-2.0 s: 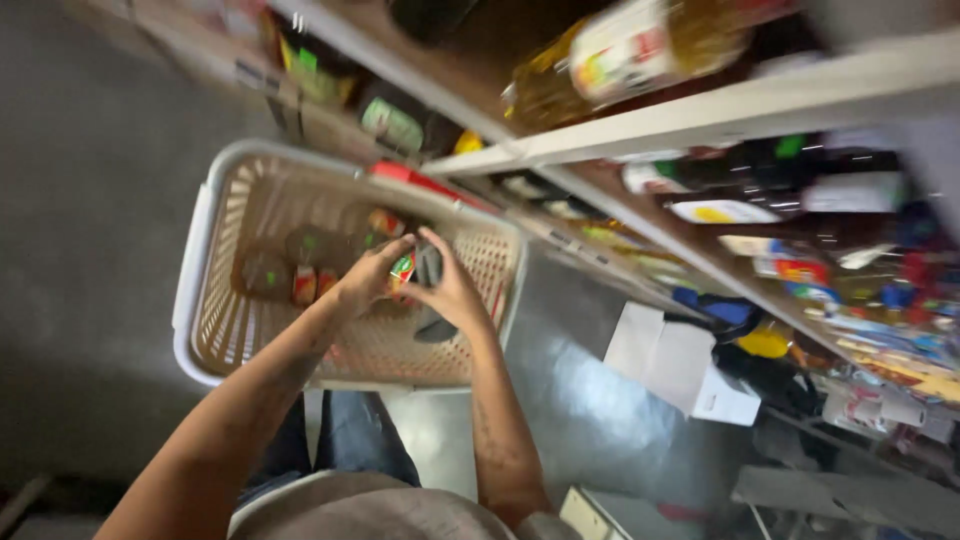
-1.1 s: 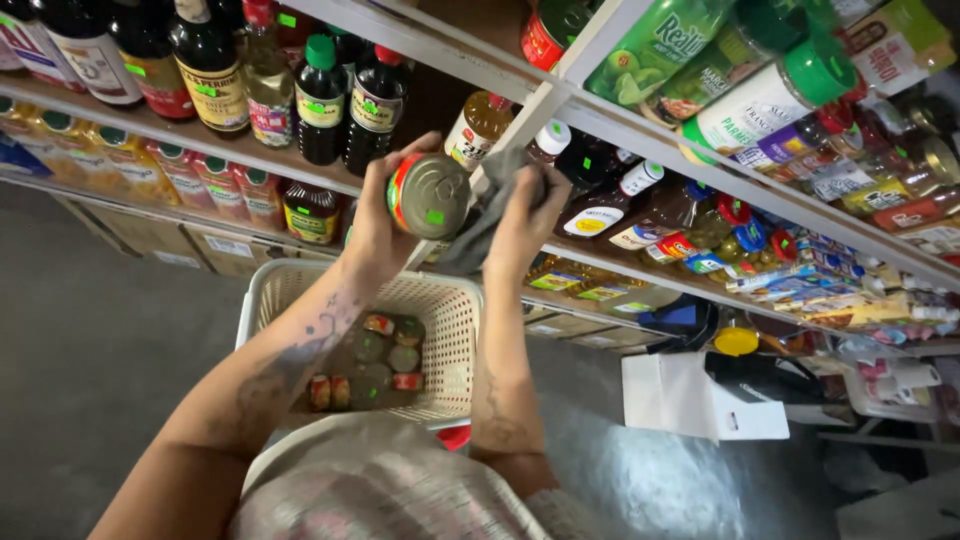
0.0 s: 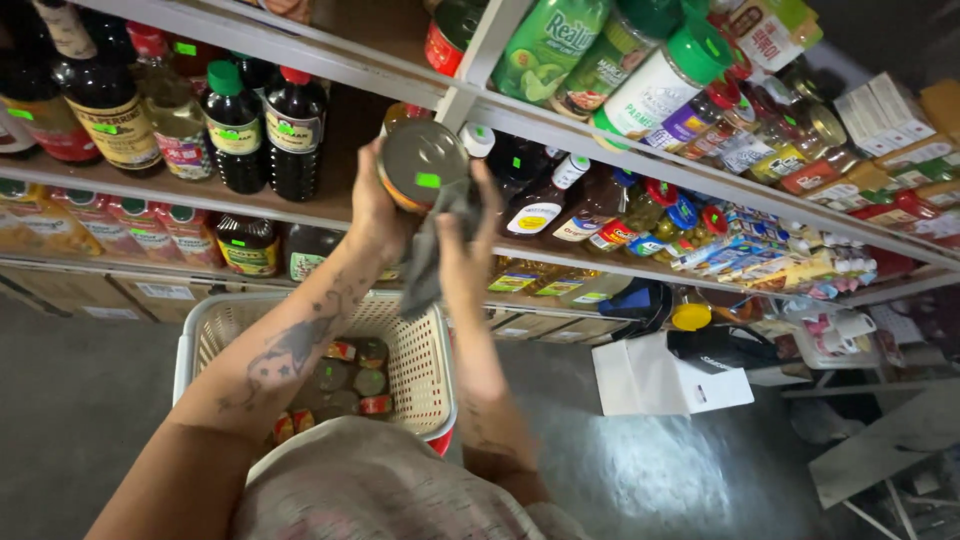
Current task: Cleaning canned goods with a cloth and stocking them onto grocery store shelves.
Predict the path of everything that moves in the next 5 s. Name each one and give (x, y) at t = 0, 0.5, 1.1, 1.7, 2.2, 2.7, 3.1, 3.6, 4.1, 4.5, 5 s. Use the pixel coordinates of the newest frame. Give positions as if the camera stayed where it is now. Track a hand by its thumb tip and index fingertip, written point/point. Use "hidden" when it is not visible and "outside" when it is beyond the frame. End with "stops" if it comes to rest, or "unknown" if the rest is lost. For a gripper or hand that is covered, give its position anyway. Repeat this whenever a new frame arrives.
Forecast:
red-labelled pull-tab can: (420, 166) (430, 182) (428, 171) (432, 183) (434, 161) (423, 148) (400, 164) (406, 168) (409, 169) (402, 175) (393, 171)
grey cloth: (435, 247) (443, 229) (435, 275) (481, 239) (432, 206) (404, 203) (480, 224) (415, 205) (419, 191) (425, 201) (441, 196)
left hand: (378, 141)/(411, 136) (455, 198)/(432, 154) (453, 233)/(415, 122) (450, 241)/(421, 135) (413, 175)/(421, 161) (372, 133)/(431, 150) (433, 202)/(409, 168) (405, 216)/(395, 116) (405, 213)/(395, 114) (410, 217)/(376, 110) (422, 211)/(363, 105)
right hand: (454, 208)/(486, 169) (448, 226)/(467, 171) (455, 220)/(444, 196) (519, 167)/(484, 160) (450, 198)/(490, 159) (399, 215)/(381, 198) (484, 203)/(503, 185) (412, 196)/(410, 181) (423, 172)/(418, 164) (412, 178)/(424, 157) (428, 156)/(453, 150)

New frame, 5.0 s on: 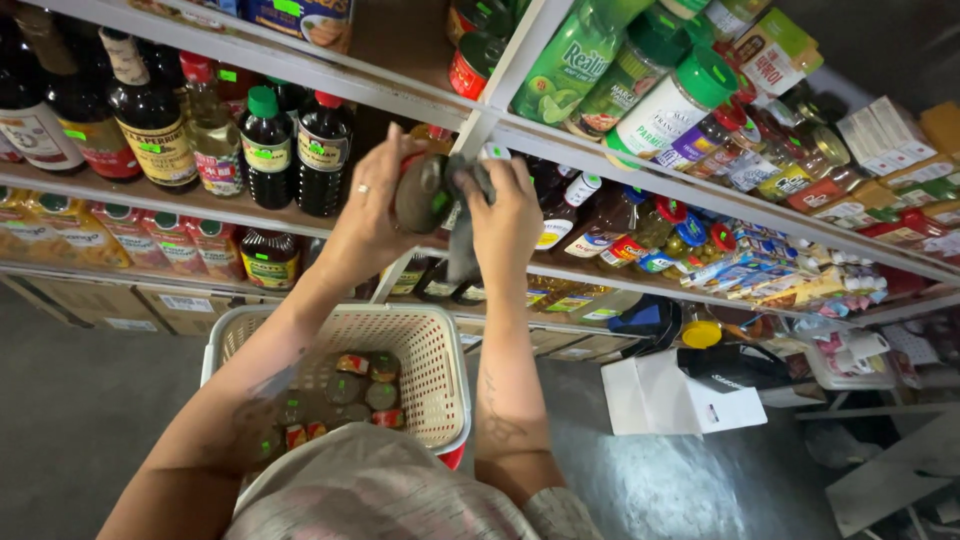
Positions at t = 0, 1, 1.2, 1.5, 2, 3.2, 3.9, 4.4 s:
red-labelled pull-tab can: (420, 189) (436, 181) (436, 186) (435, 193) (438, 237) (403, 229) (434, 239) (469, 251)
grey cloth: (463, 213) (427, 228) (426, 234) (445, 225) (452, 291) (421, 256) (427, 306) (438, 323)
left hand: (444, 227)/(396, 128) (416, 200)/(453, 191) (421, 211)/(442, 219) (423, 190)/(450, 214) (451, 289)/(436, 195) (403, 184)/(421, 185) (389, 193)/(413, 167) (481, 303)/(465, 209)
right hand: (453, 175)/(476, 170) (462, 208)/(475, 186) (432, 199)/(445, 172) (457, 218)/(476, 188) (486, 211)/(462, 201) (417, 234)/(463, 221) (488, 231)/(466, 221) (506, 182)/(462, 179)

